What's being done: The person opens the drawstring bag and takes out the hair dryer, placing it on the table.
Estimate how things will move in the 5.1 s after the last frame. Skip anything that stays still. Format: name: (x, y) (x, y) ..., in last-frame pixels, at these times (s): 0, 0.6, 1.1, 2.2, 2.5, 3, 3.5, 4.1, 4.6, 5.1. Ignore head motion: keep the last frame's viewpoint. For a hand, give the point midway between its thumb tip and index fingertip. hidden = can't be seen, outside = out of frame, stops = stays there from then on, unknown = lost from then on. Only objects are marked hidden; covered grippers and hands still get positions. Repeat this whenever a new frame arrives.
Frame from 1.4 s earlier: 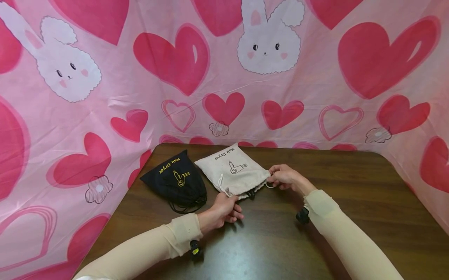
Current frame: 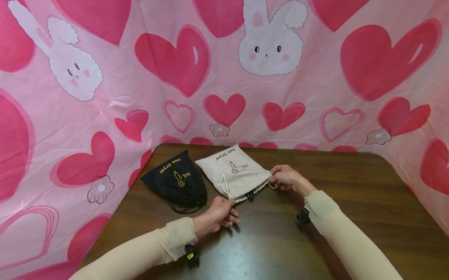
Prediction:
left hand: (236, 206) (233, 198) (231, 201) (234, 203) (235, 203) (235, 204) (235, 206) (238, 207) (242, 208) (247, 208)

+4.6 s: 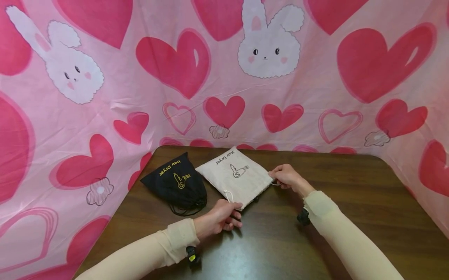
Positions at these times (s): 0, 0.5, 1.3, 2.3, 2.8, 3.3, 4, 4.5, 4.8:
left hand: (242, 210) (247, 209) (224, 169) (215, 158) stops
right hand: (271, 177) (274, 177) (271, 199) (266, 202) (265, 202) (265, 202) (267, 203) stops

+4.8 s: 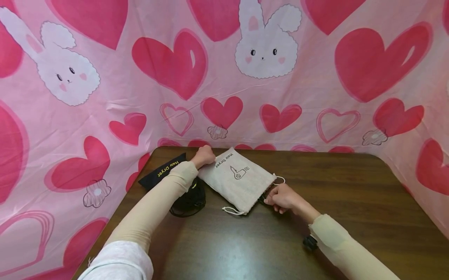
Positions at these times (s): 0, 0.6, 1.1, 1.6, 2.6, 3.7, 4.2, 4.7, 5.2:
right hand: (267, 206) (269, 208) (271, 209) (272, 210) (273, 210) (269, 198) (266, 197) stops

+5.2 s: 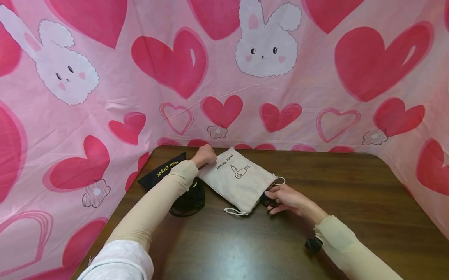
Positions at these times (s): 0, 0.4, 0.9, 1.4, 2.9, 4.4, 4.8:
right hand: (264, 197) (264, 195) (265, 195) (266, 194) (271, 196) (275, 200) (276, 201)

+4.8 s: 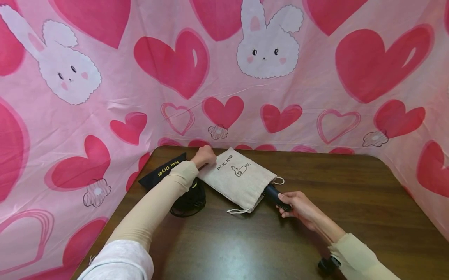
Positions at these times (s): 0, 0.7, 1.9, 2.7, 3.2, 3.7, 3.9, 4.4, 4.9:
right hand: (277, 200) (279, 200) (281, 204) (282, 203) (284, 203) (285, 204) (286, 204) (288, 205) (290, 205)

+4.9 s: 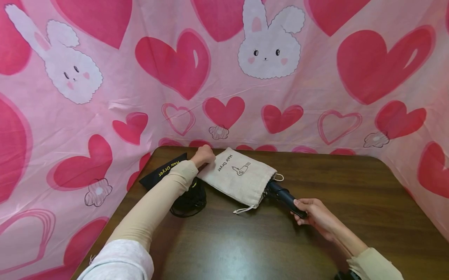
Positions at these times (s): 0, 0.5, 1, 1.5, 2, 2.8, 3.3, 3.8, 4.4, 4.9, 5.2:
right hand: (293, 205) (294, 206) (295, 206) (296, 206) (298, 206) (300, 206) (301, 206) stops

